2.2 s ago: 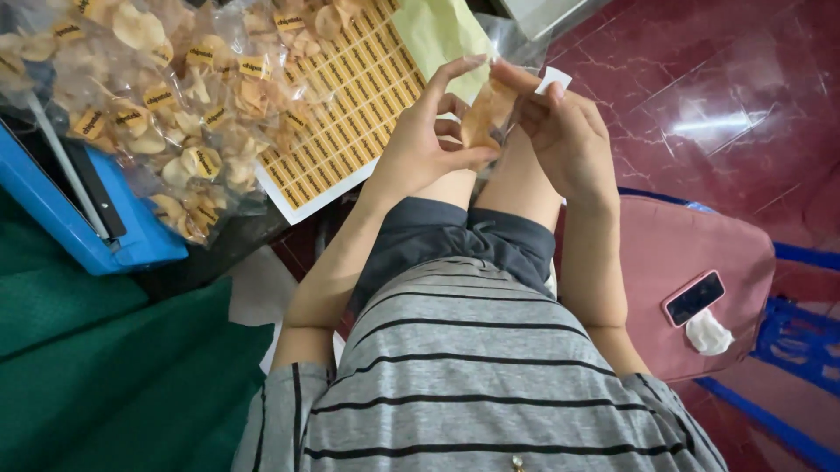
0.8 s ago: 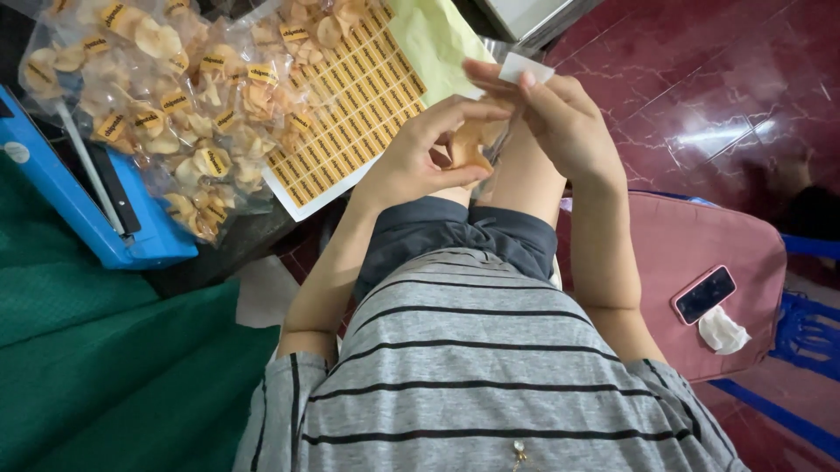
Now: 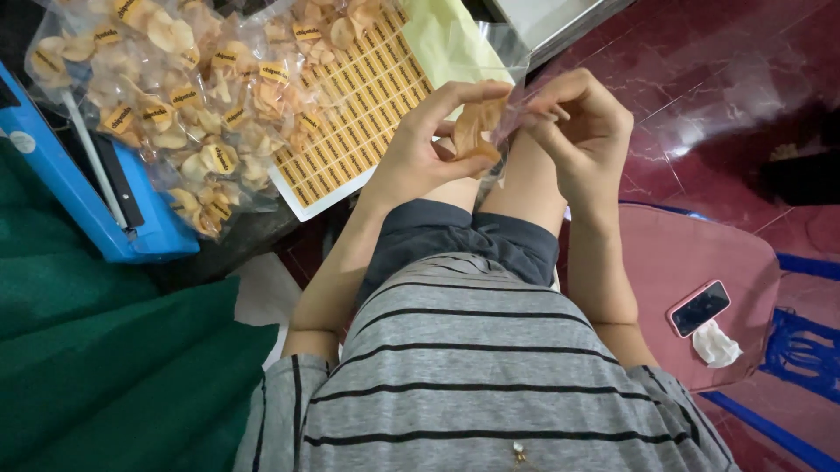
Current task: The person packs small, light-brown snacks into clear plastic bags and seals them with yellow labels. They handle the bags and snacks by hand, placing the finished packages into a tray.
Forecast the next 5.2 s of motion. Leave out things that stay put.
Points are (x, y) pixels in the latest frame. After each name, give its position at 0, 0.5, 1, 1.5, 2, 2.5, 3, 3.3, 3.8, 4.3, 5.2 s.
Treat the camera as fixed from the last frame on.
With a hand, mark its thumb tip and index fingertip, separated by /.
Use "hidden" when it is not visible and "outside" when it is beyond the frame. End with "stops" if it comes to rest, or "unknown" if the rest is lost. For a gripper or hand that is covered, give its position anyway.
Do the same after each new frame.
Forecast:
clear plastic bag of chips: (482, 121) (476, 100) (471, 78) (487, 72) (506, 73) (510, 86) (504, 79) (494, 72) (481, 74) stops
yellow sticker label: (551, 113) (528, 99) (498, 88) (526, 91) (545, 82) (563, 100) (558, 107) (525, 93) (499, 96) (509, 91) (485, 88)
left hand: (501, 157)/(505, 89) (495, 132)/(497, 62) (497, 111)/(493, 46) (509, 110)/(507, 28) (530, 106)/(529, 36) (531, 128)/(531, 56) (525, 113)/(521, 58) (515, 104)/(510, 51) (504, 99)/(494, 57) (507, 108)/(487, 53) (506, 96)/(495, 41)
right hand: (526, 106)/(535, 112) (511, 95)/(550, 104) (508, 90)/(516, 83) (505, 110)/(510, 63) (546, 97)/(548, 58) (554, 119)/(561, 51) (534, 111)/(556, 106) (504, 91)/(531, 82) (490, 98)/(501, 95) (502, 89)/(521, 85) (482, 88)/(511, 70)

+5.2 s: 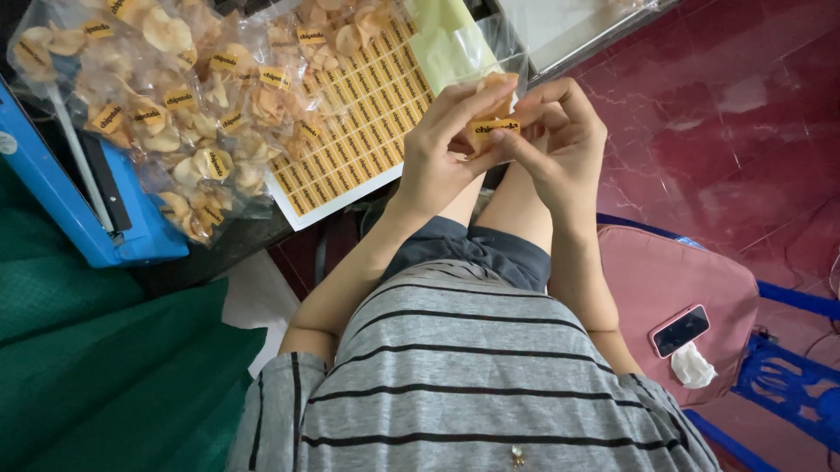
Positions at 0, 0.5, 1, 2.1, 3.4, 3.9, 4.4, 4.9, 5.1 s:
clear plastic bag of chips: (493, 111) (491, 107) (493, 107) (518, 113) (523, 114) (525, 107) (535, 111) (523, 111) (511, 103)
yellow sticker label: (495, 128) (493, 126) (494, 125) (516, 128) (519, 117) (522, 110) (530, 116) (517, 116) (506, 106)
left hand: (515, 137)/(509, 87) (508, 132)/(504, 86) (506, 131)/(500, 87) (531, 139)/(531, 93) (507, 118)/(531, 67) (507, 100)/(527, 54) (524, 131)/(534, 49) (497, 132)/(521, 45) (504, 114)/(504, 32)
right hand: (492, 128)/(523, 114) (487, 124)/(518, 110) (494, 124)/(521, 109) (510, 123)/(547, 81) (549, 100)/(551, 92) (533, 108)/(547, 70) (542, 121)/(554, 72) (544, 108)/(540, 68) (517, 98)/(528, 68)

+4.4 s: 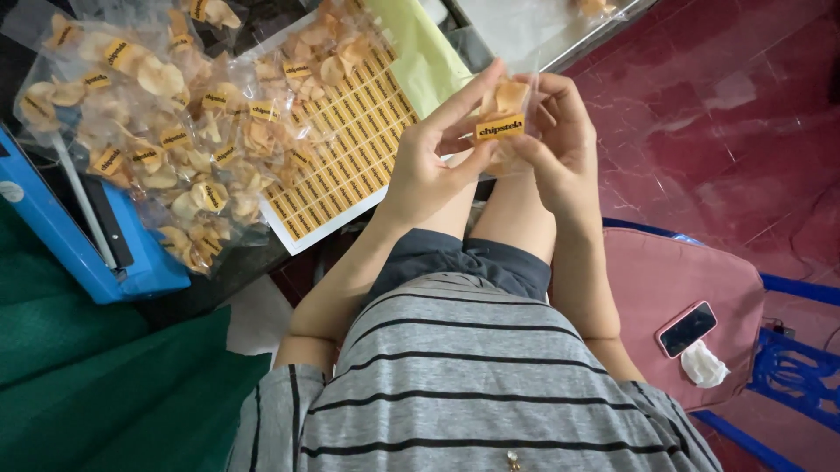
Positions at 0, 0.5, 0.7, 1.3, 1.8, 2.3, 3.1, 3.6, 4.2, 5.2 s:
clear plastic bag of chips: (504, 123) (491, 124) (478, 118) (480, 115) (493, 121) (482, 118) (485, 141) (484, 142) (472, 149) (465, 144)
yellow sticker label: (500, 128) (486, 129) (474, 121) (477, 114) (486, 126) (479, 121) (487, 139) (485, 141) (473, 145) (456, 136)
left hand: (497, 143)/(496, 67) (469, 146)/(480, 64) (474, 128)/(464, 53) (471, 122)/(465, 57) (482, 131)/(488, 76) (477, 124)/(494, 53) (474, 129)/(493, 75) (477, 138)/(488, 80) (449, 146)/(478, 85) (462, 147)/(479, 86)
right hand: (511, 133)/(518, 86) (510, 120)/(504, 84) (484, 112)/(492, 84) (488, 109)/(504, 53) (499, 120)/(512, 72) (486, 126)/(495, 62) (509, 125)/(497, 71) (502, 144)/(491, 76) (498, 144)/(483, 82) (466, 134)/(465, 67)

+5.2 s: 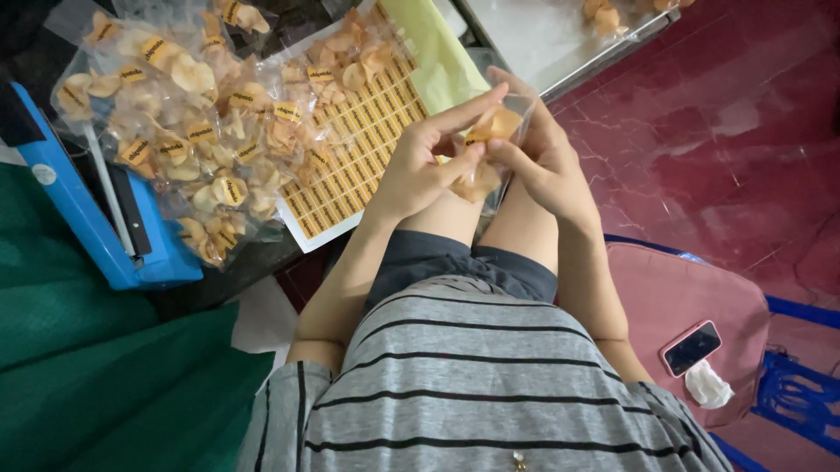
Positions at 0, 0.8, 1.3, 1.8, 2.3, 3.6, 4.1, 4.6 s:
clear plastic bag of chips: (486, 147) (496, 151) (494, 158) (498, 136) (487, 140) (500, 145) (496, 142) (518, 130)
yellow sticker label: (478, 139) (501, 153) (494, 158) (499, 131) (487, 140) (499, 149) (497, 145) (522, 132)
left hand: (482, 151)/(502, 92) (495, 157)/(513, 95) (482, 155)/(517, 100) (504, 136)/(515, 88) (490, 135)/(514, 91) (492, 142)/(519, 93) (495, 134)/(520, 90) (518, 124)/(546, 77)
right hand: (488, 137)/(490, 74) (508, 145)/(495, 79) (505, 149)/(498, 84) (511, 130)/(504, 86) (494, 138)/(489, 97) (512, 143)/(510, 85) (505, 149)/(503, 85) (504, 142)/(521, 77)

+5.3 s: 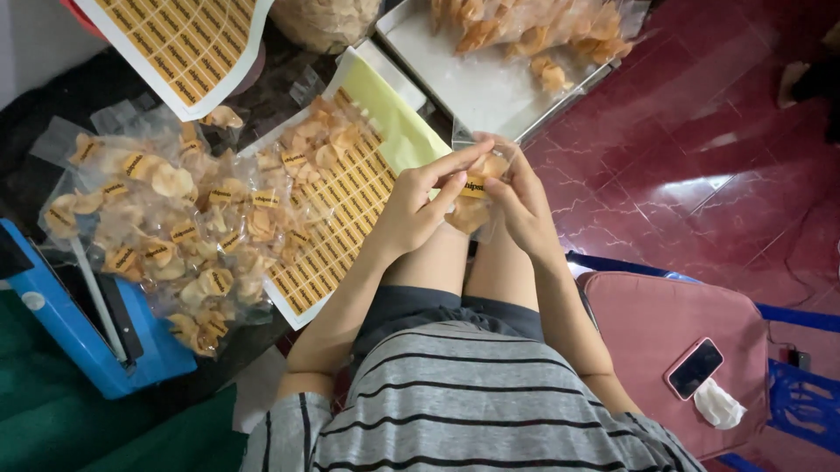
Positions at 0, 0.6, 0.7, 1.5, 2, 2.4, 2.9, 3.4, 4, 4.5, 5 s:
clear plastic bag of chips: (476, 187) (467, 224) (460, 228) (475, 235) (478, 237) (450, 235) (444, 229) (418, 215) (407, 199) (405, 192) (414, 194)
yellow sticker label: (475, 187) (463, 226) (458, 230) (476, 232) (480, 237) (449, 231) (444, 230) (419, 216) (407, 199) (403, 193) (412, 193)
left hand: (467, 172)/(492, 144) (448, 227)/(470, 184) (443, 222)/(459, 183) (475, 241)/(488, 195) (472, 239)/(485, 198) (458, 241)/(465, 194) (423, 230)/(449, 192) (395, 213)/(379, 155) (388, 199)/(399, 163) (403, 202)/(401, 156) (418, 197)/(416, 152)
right hand: (487, 179)/(481, 134) (472, 219)/(461, 172) (474, 221)/(463, 173) (478, 237)/(475, 188) (475, 241)/(473, 182) (452, 238)/(448, 175) (448, 235)/(444, 168) (432, 209)/(407, 159) (418, 199)/(394, 149) (409, 196)/(390, 137) (424, 200)/(404, 138)

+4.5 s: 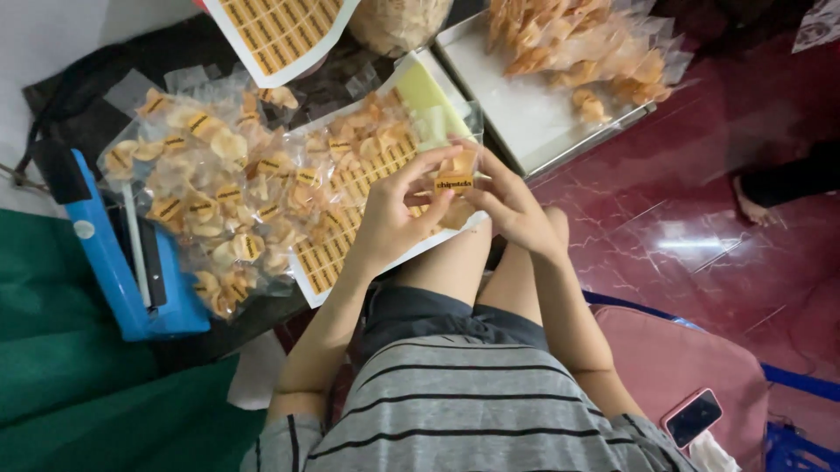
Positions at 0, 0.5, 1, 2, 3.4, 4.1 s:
clear plastic bag of chips: (455, 184) (463, 186) (447, 169) (426, 164) (487, 166) (474, 164)
yellow sticker label: (454, 184) (462, 185) (447, 169) (425, 163) (490, 162) (476, 163)
left hand: (454, 191)/(461, 148) (467, 189)/(474, 147) (461, 179)/(457, 119) (415, 160)/(429, 121) (483, 154)/(498, 117) (464, 150)/(490, 117)
right hand: (458, 189)/(450, 131) (471, 195)/(463, 134) (451, 175)/(446, 118) (426, 166)/(417, 104) (483, 172)/(481, 110) (494, 159)/(477, 111)

